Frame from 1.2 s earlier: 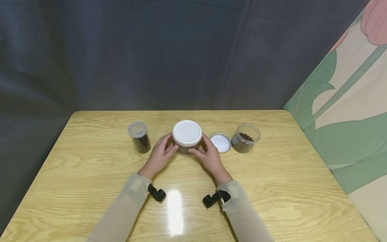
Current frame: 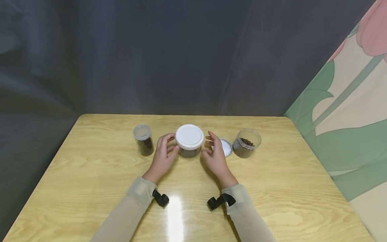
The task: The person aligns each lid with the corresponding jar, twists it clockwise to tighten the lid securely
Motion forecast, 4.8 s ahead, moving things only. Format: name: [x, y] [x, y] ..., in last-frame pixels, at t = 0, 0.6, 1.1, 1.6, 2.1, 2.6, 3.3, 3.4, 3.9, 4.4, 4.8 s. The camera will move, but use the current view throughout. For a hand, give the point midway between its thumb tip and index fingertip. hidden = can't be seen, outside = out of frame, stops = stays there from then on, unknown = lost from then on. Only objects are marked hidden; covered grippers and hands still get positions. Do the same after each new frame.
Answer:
left hand: [182, 139] [194, 140] [214, 141] [225, 148] [226, 148] [228, 148] [229, 149] [229, 149] [229, 151] [230, 152] [232, 153]
right hand: [211, 141] [225, 132] [249, 128] [257, 134] [258, 140] [254, 144] [252, 143] [252, 143] [252, 144] stops

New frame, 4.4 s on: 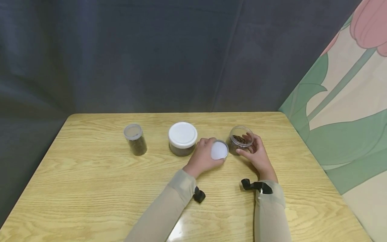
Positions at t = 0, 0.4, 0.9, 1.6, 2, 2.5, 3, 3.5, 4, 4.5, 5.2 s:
gold metal lid with white lining: [219, 151] [219, 152] [218, 150] [220, 148] [221, 146] [220, 146] [224, 146] [226, 147] stops
short clear jar with brown contents: [240, 141] [239, 142] [238, 142] [234, 146] [232, 149] [230, 150] [227, 153] stops
right hand: [247, 142] [245, 143] [245, 144] [240, 147] [238, 149] [237, 150] [236, 152] [234, 154] stops

